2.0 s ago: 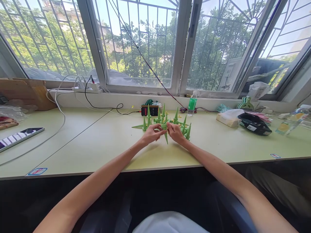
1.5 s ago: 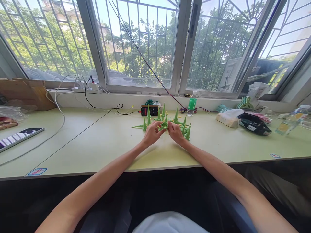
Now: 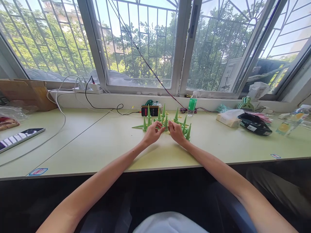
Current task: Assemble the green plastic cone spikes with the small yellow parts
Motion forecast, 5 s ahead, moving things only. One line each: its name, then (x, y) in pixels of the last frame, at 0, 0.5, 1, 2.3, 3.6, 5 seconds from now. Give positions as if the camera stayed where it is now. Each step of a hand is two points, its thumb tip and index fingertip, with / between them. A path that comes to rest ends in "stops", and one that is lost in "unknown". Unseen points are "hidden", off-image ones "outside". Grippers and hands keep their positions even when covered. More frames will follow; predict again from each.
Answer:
green plastic cone spike: (165, 125) (164, 128) (165, 132) (164, 128) (164, 127) (166, 125)
left hand: (167, 128)/(163, 128) (165, 125)/(165, 132) (167, 131)/(163, 131) (164, 123)/(166, 133) (167, 130)/(165, 126) (163, 122)/(164, 133)

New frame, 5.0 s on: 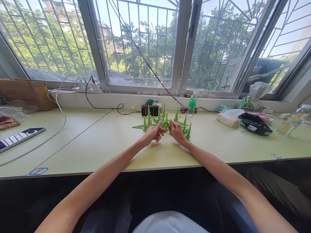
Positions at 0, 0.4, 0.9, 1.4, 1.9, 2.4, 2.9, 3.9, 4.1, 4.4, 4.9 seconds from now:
green plastic cone spike: (166, 125) (165, 131) (165, 129) stops
left hand: (163, 122)/(164, 132) (167, 129)/(164, 134) (166, 131)/(168, 128) (165, 128)/(166, 127) (164, 127)/(165, 126) (165, 127)/(162, 132) (164, 127)/(159, 131) (163, 128)/(162, 133) (163, 129)/(163, 135) stops
right hand: (169, 120)/(171, 129) (166, 123)/(170, 132) (166, 122)/(171, 131) (166, 121)/(171, 131) (165, 123)/(169, 131) (164, 126)/(168, 133) (165, 128)/(170, 133) (164, 129)/(170, 134) (163, 131)/(169, 136) (161, 133)/(168, 137) (162, 134)/(167, 137)

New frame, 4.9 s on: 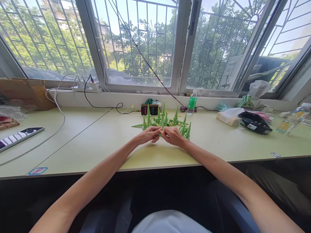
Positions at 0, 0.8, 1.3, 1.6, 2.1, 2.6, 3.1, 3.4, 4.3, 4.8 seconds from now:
small yellow plastic part: (163, 132) (162, 131) (163, 131) (163, 131) (163, 131) (164, 129) (164, 128) (164, 128) (163, 126) hidden
left hand: (162, 130)/(163, 135) (163, 130)/(163, 135) (163, 126)/(163, 132) (164, 127)/(165, 130) (164, 129)/(163, 131) (165, 129)/(161, 132) (165, 128)/(162, 132) (163, 125)/(163, 131) (165, 124)/(163, 127) (163, 127)/(160, 129)
right hand: (161, 133)/(166, 136) (160, 132)/(165, 135) (161, 132)/(167, 135) (161, 132)/(167, 136) (161, 132)/(167, 136) (161, 132)/(167, 136) (161, 131)/(167, 136) (161, 131)/(167, 136) (162, 128)/(167, 133) (168, 121)/(168, 126)

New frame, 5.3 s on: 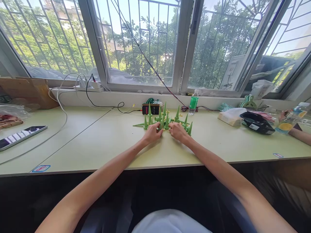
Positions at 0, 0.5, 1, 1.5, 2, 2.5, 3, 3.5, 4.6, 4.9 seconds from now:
left hand: (163, 130)/(161, 130) (164, 130)/(163, 130) (163, 130)/(163, 129) (162, 124)/(160, 124) (162, 124)/(161, 124) (163, 124)/(161, 124) (163, 125)/(162, 124) (164, 126)/(162, 125) (163, 124)/(162, 125) (162, 123)/(161, 124)

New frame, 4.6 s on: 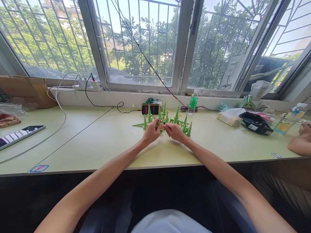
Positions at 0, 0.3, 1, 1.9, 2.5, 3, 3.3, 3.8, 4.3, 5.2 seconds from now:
left hand: (163, 124)/(162, 125) (162, 123)/(160, 124) (162, 124)/(160, 124) (162, 123)/(160, 124) (166, 130)/(163, 128) (166, 131)/(164, 130) (165, 129)/(163, 129) (165, 129)/(164, 130) (166, 128)/(167, 129) (166, 130)/(166, 132)

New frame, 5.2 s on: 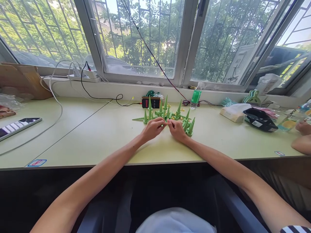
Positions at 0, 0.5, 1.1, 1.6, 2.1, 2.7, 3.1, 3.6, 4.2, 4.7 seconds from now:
green plastic cone spike: (163, 124) (162, 126) (161, 125) (161, 126) (161, 127) (162, 127) (162, 126) (164, 124) (146, 100) (147, 108)
left hand: (167, 125)/(167, 127) (165, 127)/(165, 129) (165, 125)/(166, 125) (164, 126)/(165, 126) (165, 127)/(166, 128) (164, 128)/(167, 128) (160, 128)/(166, 128) (164, 128)/(170, 125) (149, 101)/(147, 101) (151, 110)/(149, 111)
right hand: (168, 120)/(172, 127) (166, 121)/(171, 129) (166, 121)/(169, 128) (166, 122)/(169, 129) (166, 121)/(170, 129) (166, 121)/(172, 129) (166, 120)/(171, 131) (169, 117)/(173, 129) (166, 121)/(170, 133) (164, 124)/(169, 134)

